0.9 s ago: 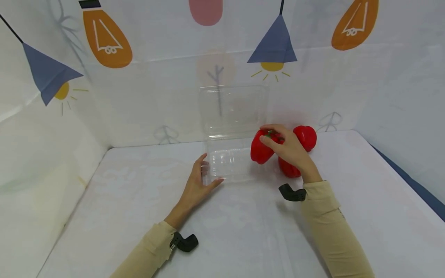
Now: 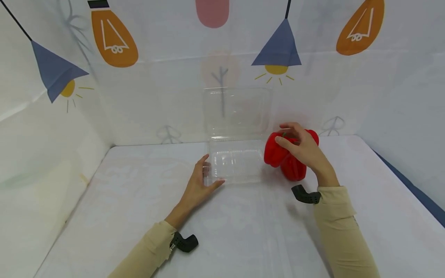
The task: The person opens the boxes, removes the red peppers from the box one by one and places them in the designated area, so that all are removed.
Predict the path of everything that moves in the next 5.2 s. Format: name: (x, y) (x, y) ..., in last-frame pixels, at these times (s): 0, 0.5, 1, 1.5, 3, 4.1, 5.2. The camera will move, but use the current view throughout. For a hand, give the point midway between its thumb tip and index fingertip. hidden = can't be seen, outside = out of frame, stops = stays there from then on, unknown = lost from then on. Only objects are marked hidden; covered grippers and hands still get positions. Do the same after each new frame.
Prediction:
red bell pepper: (277, 150) (281, 149) (286, 148) (291, 148) (316, 146) (323, 159) (320, 166)
right hand: (280, 133) (283, 135) (288, 136) (294, 135) (325, 131) (327, 143) (326, 148)

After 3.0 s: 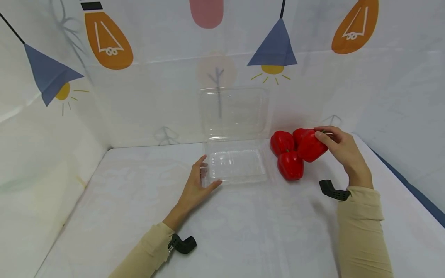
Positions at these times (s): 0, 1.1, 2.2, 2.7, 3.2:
red bell pepper: (312, 145) (320, 159) (317, 165) stops
right hand: (321, 131) (324, 142) (323, 147) stops

